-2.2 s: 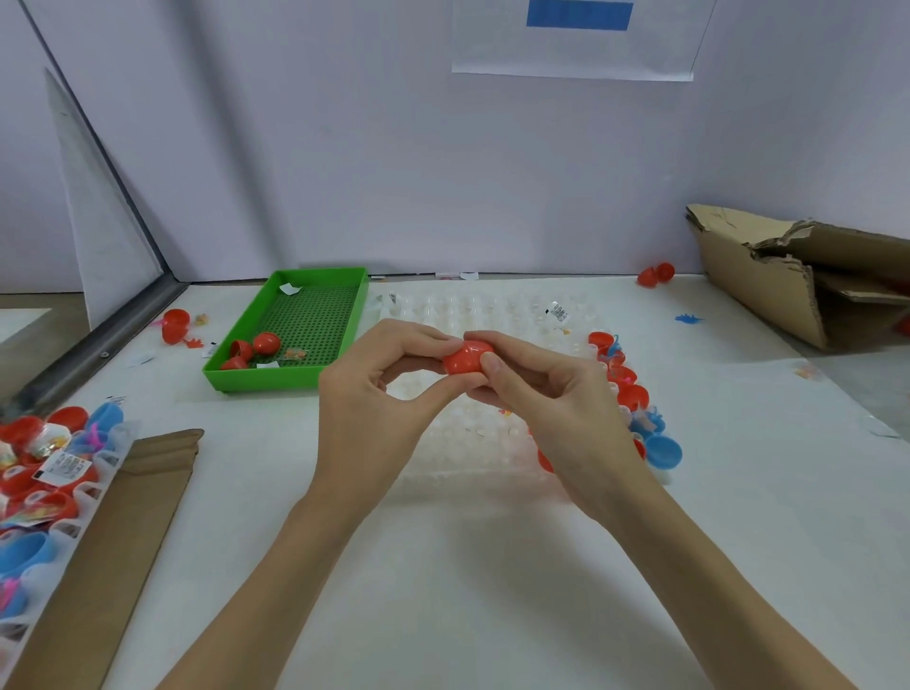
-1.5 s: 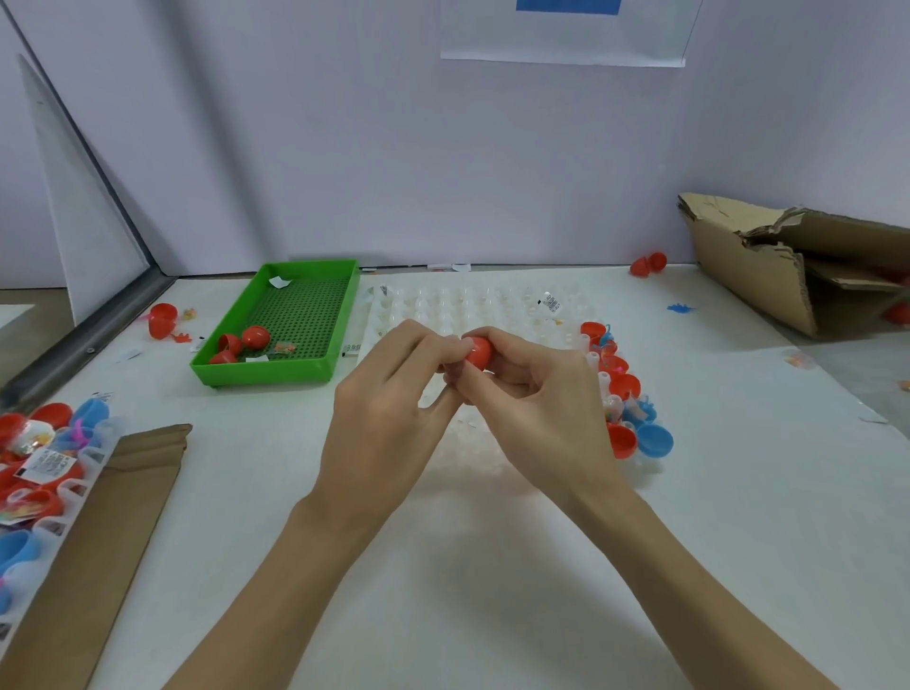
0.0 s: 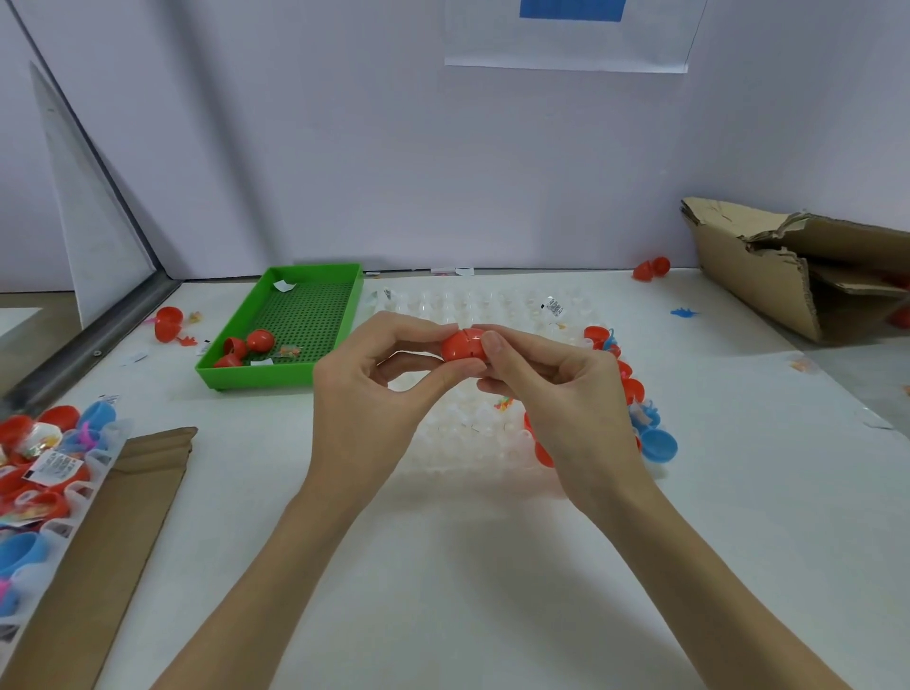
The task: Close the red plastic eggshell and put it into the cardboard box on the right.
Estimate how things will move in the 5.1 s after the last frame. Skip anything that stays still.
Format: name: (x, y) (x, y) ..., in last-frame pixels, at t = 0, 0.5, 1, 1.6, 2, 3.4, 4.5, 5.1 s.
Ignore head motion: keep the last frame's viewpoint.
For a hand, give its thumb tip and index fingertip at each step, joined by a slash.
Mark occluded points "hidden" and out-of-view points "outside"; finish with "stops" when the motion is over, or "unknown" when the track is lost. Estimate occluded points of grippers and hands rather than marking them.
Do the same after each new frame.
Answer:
red plastic eggshell: (465, 346) (463, 350) (467, 351) (466, 356) (475, 358) (477, 353) (486, 341) (472, 339)
left hand: (476, 363)/(451, 331) (476, 367)/(451, 333) (478, 368)/(454, 337) (481, 375)/(454, 348) (462, 373)/(451, 358) (466, 344)/(460, 359) (482, 358)/(484, 336) (456, 351)/(470, 335)
right hand: (489, 332)/(483, 316) (488, 337)/(477, 323) (489, 336)/(482, 324) (491, 346)/(482, 323) (452, 372)/(455, 360) (465, 372)/(470, 324) (482, 371)/(490, 314) (499, 345)/(477, 311)

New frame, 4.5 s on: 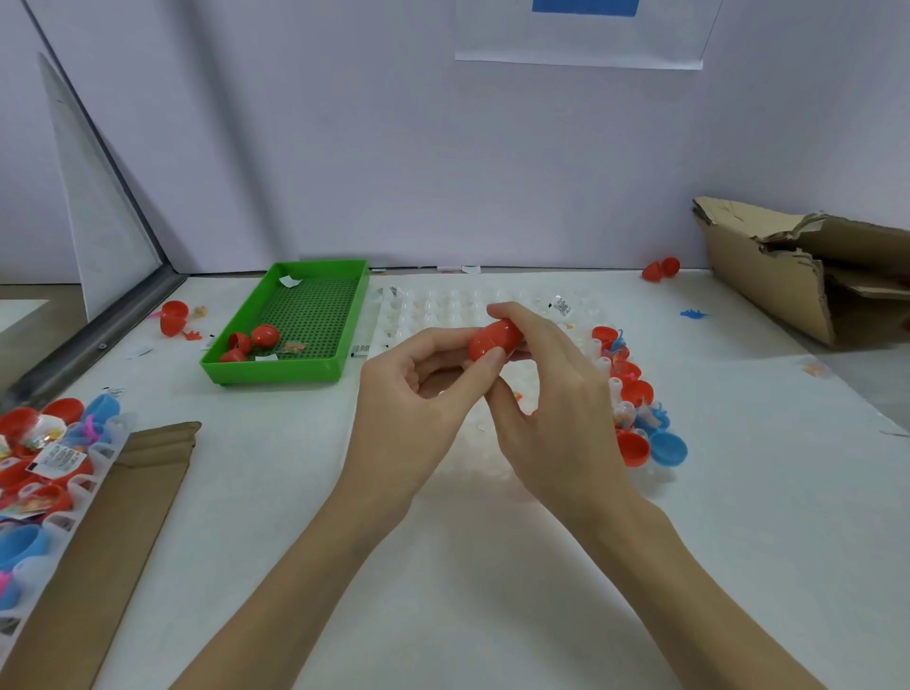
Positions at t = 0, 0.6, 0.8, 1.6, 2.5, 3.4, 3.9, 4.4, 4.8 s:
left hand: (489, 358)/(492, 335) (463, 349)/(478, 333) (463, 350)/(475, 331) (465, 337)/(484, 319) (466, 335)/(509, 358) (494, 358)/(494, 347) (486, 371)/(488, 350) (496, 368)/(487, 348) (490, 366)/(476, 345)
right hand: (489, 370)/(499, 312) (507, 344)/(485, 309) (507, 345)/(486, 309) (512, 338)/(491, 306) (478, 359)/(492, 325) (468, 369)/(493, 312) (482, 371)/(492, 322) (484, 368)/(487, 349) (469, 380)/(499, 305)

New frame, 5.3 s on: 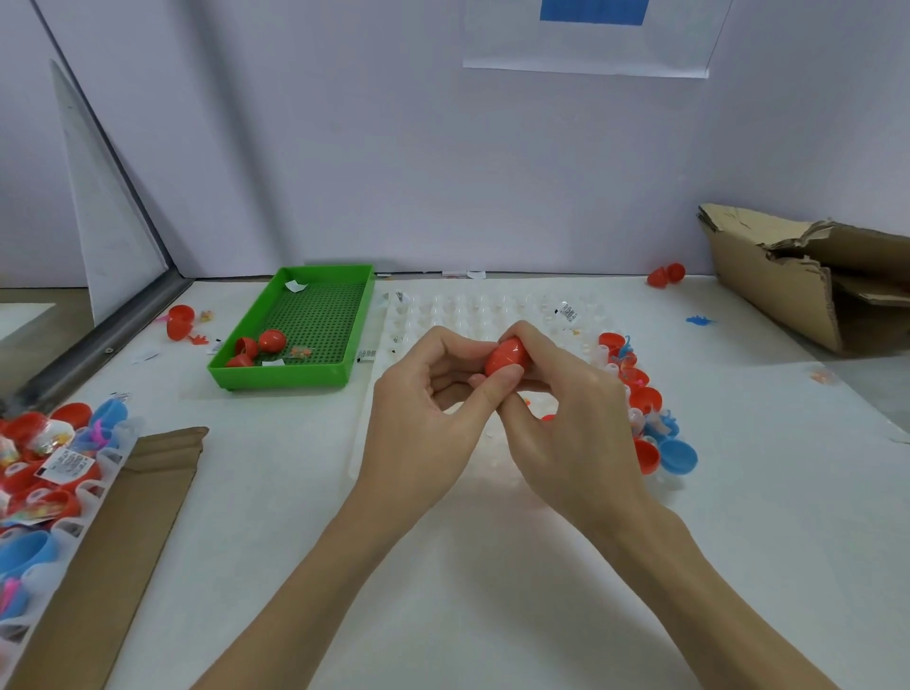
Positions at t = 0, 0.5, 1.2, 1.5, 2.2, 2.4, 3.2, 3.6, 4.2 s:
red plastic eggshell: (506, 359) (502, 360) (496, 359) (499, 362) (484, 343) (479, 345) (512, 345) (792, 180) hidden
left hand: (507, 375)/(494, 364) (486, 354)/(489, 365) (482, 352)/(483, 360) (482, 352)/(475, 362) (492, 353)/(478, 338) (486, 364)/(463, 334) (512, 378)/(482, 330) (456, 344)/(464, 351) (582, 462)/(554, 448)
right hand: (497, 378)/(493, 361) (471, 384)/(501, 312) (486, 381)/(487, 339) (488, 380)/(486, 343) (477, 377)/(496, 287) (516, 360)/(498, 315) (515, 342)/(509, 340) (724, 189)/(661, 202) (608, 335)/(588, 339)

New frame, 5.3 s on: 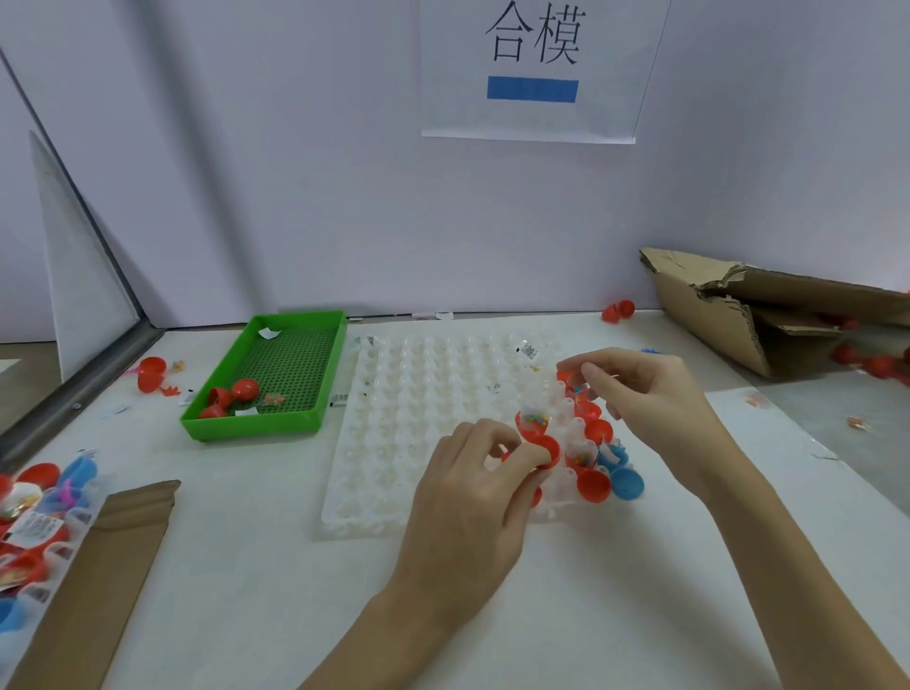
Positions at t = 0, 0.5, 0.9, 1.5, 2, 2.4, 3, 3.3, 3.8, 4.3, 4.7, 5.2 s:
red plastic eggshell: (537, 438) (501, 417) (480, 401) (468, 406) (458, 409) (459, 410) (464, 406) (466, 410) (461, 413) (467, 403) (463, 398) (460, 408)
left hand: (534, 465)/(539, 456) (488, 437)/(488, 432) (459, 415)/(453, 381) (462, 418)/(466, 377) (447, 415)/(444, 407) (447, 419)/(452, 400) (453, 415)/(452, 383) (449, 413)/(449, 406) (449, 422)/(449, 414) (453, 412)/(460, 384) (458, 417)/(448, 385) (462, 425)/(456, 387)
right hand: (587, 363)/(564, 363) (524, 400)/(505, 394) (502, 406)/(497, 387) (474, 418)/(486, 360) (461, 411)/(472, 378) (464, 417)/(468, 392) (465, 410)/(472, 386) (463, 411)/(472, 384) (460, 421)/(462, 395) (471, 412)/(476, 385) (476, 405)/(469, 370) (469, 411)/(454, 390)

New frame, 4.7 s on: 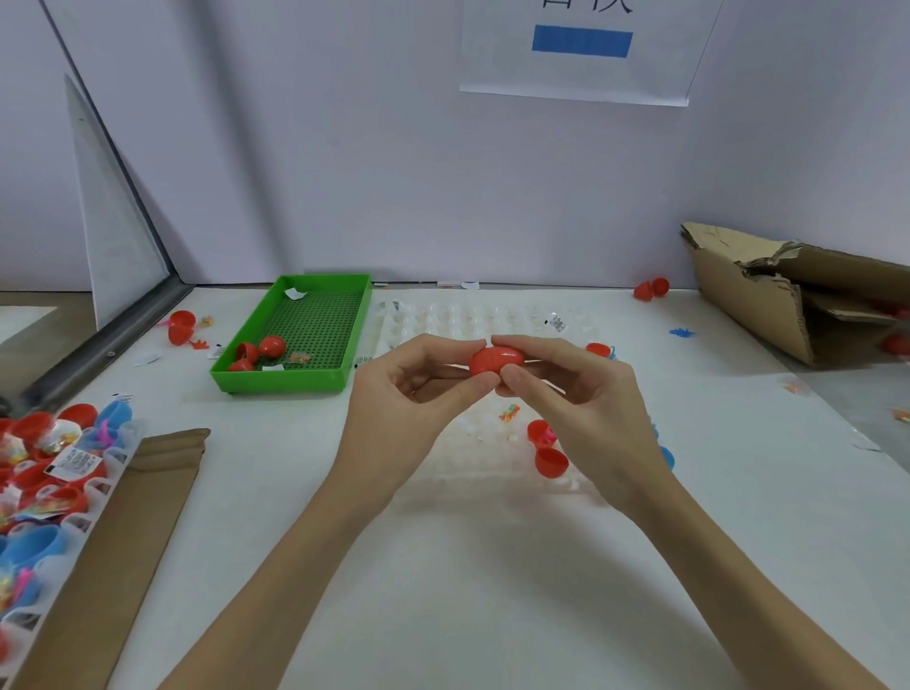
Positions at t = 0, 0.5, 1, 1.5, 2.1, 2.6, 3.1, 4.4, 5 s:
red plastic eggshell: (496, 361) (492, 371) (495, 371) (494, 372) (509, 380) (504, 375) (499, 369) (488, 361) (705, 199)
left hand: (490, 380)/(480, 348) (492, 389)/(488, 350) (492, 386)/(488, 353) (490, 389)/(481, 355) (489, 399)/(493, 368) (484, 394)/(488, 363) (496, 385)/(485, 352) (490, 378)/(486, 337) (412, 334)/(415, 296)
right hand: (509, 370)/(503, 333) (501, 376)/(485, 354) (512, 371)/(498, 346) (515, 373)/(495, 344) (491, 387)/(483, 377) (488, 381)/(480, 371) (509, 366)/(466, 357) (505, 356)/(468, 373) (704, 216)/(652, 207)

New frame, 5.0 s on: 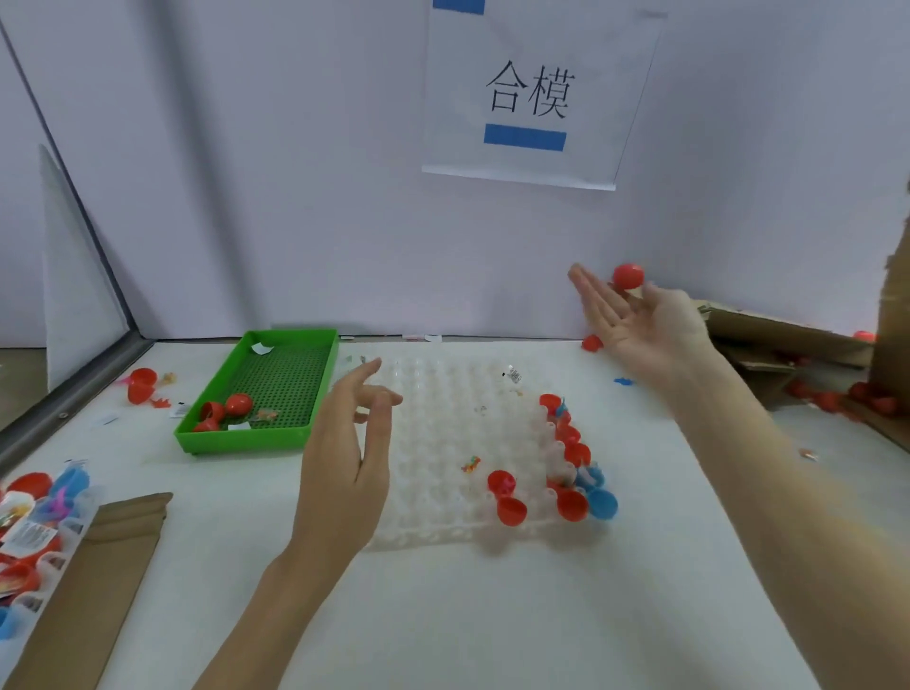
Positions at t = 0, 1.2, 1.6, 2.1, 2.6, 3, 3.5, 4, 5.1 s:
red plastic eggshell: (569, 499) (569, 499) (563, 482) (503, 453) (474, 431) (470, 424) (458, 431) (464, 427) (468, 419)
left hand: (381, 398)/(383, 361) (564, 537)/(560, 542) (553, 508)/(560, 502) (508, 463)/(482, 473) (468, 451)/(466, 413) (461, 444)/(478, 415) (457, 427)/(462, 423) (460, 428)/(463, 423) (474, 432)/(456, 407)
right hand: (628, 289)/(587, 281) (568, 411)/(557, 421) (560, 408)/(545, 425) (525, 431)/(500, 424) (494, 418)/(488, 393) (501, 412)/(482, 396) (481, 438)/(471, 419) (485, 430)/(475, 414) (482, 426)/(469, 401)

